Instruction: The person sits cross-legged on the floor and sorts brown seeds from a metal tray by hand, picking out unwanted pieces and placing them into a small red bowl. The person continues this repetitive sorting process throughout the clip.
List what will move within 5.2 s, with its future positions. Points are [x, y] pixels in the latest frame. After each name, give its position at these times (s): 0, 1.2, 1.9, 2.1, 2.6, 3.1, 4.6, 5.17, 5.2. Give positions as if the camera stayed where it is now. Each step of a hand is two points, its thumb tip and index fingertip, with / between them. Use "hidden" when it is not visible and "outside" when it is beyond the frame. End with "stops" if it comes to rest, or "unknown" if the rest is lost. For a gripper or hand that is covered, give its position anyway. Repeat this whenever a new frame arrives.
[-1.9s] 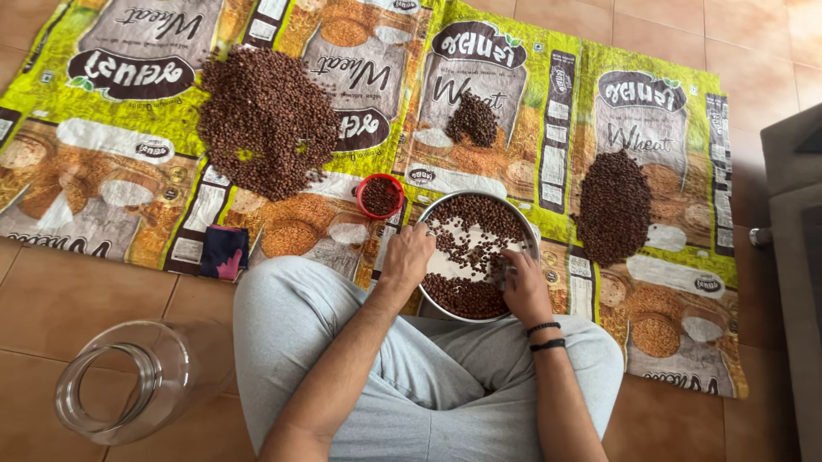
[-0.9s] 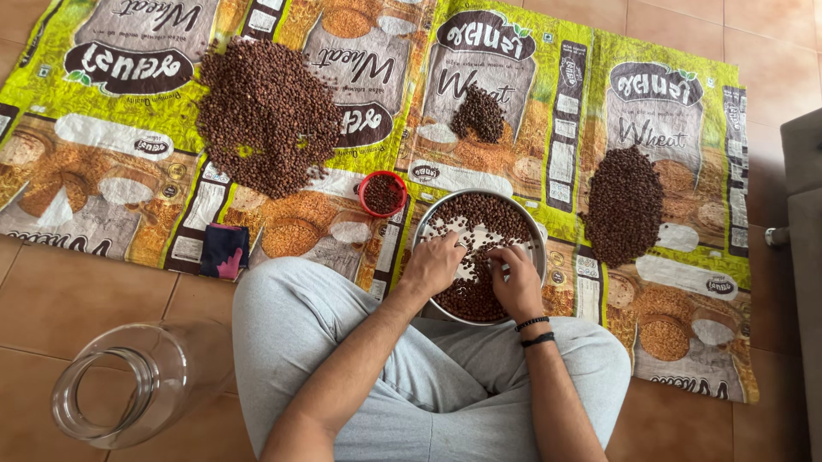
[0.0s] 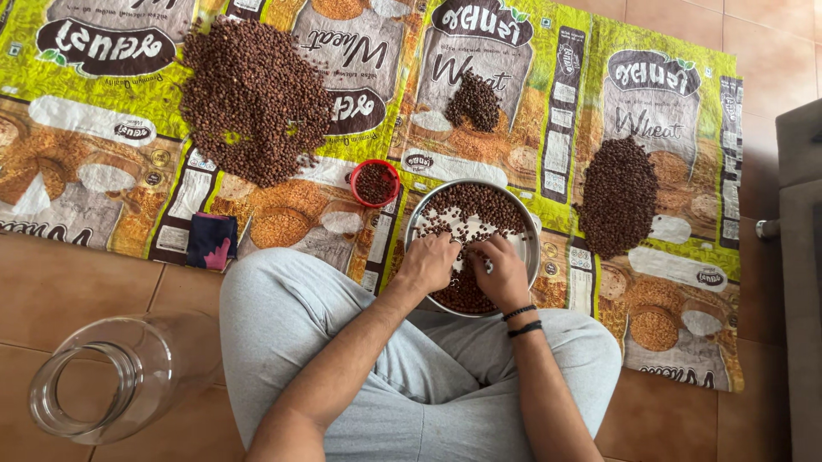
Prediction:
pinch of brown seeds: hidden hidden [449, 229] [454, 232] [458, 235] [468, 237] hidden [414, 206] [413, 206]
left hand: [442, 259]/[447, 251] [446, 255]/[452, 253] [448, 222]/[446, 224] [454, 234]/[450, 231] [454, 240]/[456, 235] [462, 239]/[467, 240] [407, 238]/[410, 243] [418, 210]/[420, 221] [415, 208]/[418, 220]
right hand: [473, 255]/[472, 248] [469, 257]/[469, 251] [475, 252]/[474, 247] [481, 249]/[482, 244] [467, 257]/[465, 253] [503, 246]/[508, 241] [494, 251]/[490, 236] [484, 252]/[475, 236] [484, 252]/[474, 235]

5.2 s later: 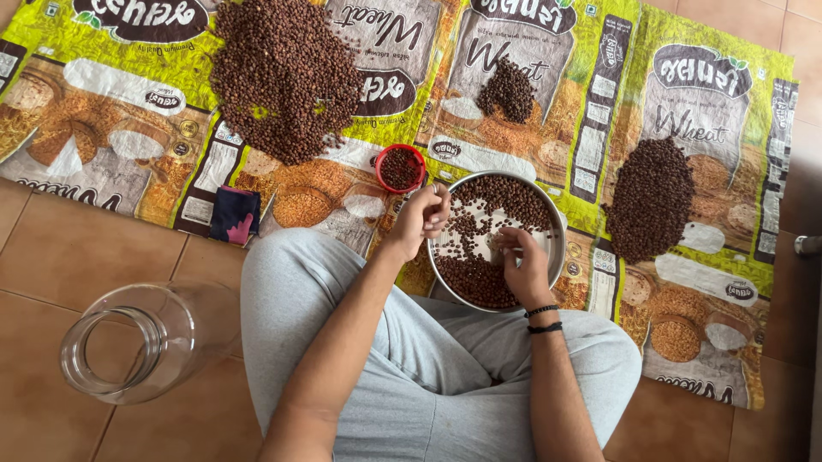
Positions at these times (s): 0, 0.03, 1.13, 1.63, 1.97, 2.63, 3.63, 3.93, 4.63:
pinch of brown seeds: [441, 194] [440, 194] [433, 185] [403, 171] [399, 171] hidden hidden hidden hidden
left hand: [445, 199]/[446, 210] [442, 196]/[444, 209] [426, 181]/[443, 199] [391, 169]/[414, 174] [398, 173]/[407, 155] [432, 186]/[438, 188] [451, 224]/[450, 224] [442, 224]/[446, 228] [449, 229]/[450, 234]
right hand: [507, 247]/[499, 230] [506, 246]/[499, 229] [466, 251]/[453, 232] [458, 249]/[445, 230] [461, 252]/[445, 239] [462, 267]/[439, 246] [486, 250]/[481, 244] [510, 243]/[500, 225] [538, 244]/[532, 226]

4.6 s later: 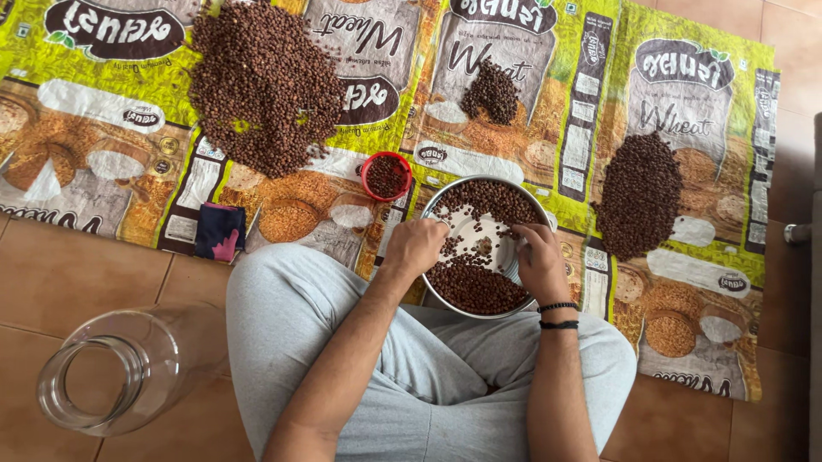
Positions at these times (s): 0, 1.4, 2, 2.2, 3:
left hand: [435, 234]/[436, 239] [454, 233]/[451, 235] [477, 223]/[476, 223] [487, 215]/[491, 216] [475, 223]/[481, 226]
right hand: [523, 246]/[516, 227] [533, 238]/[528, 236] [533, 234]/[528, 226] [521, 224]/[518, 217] [528, 217]/[529, 213]

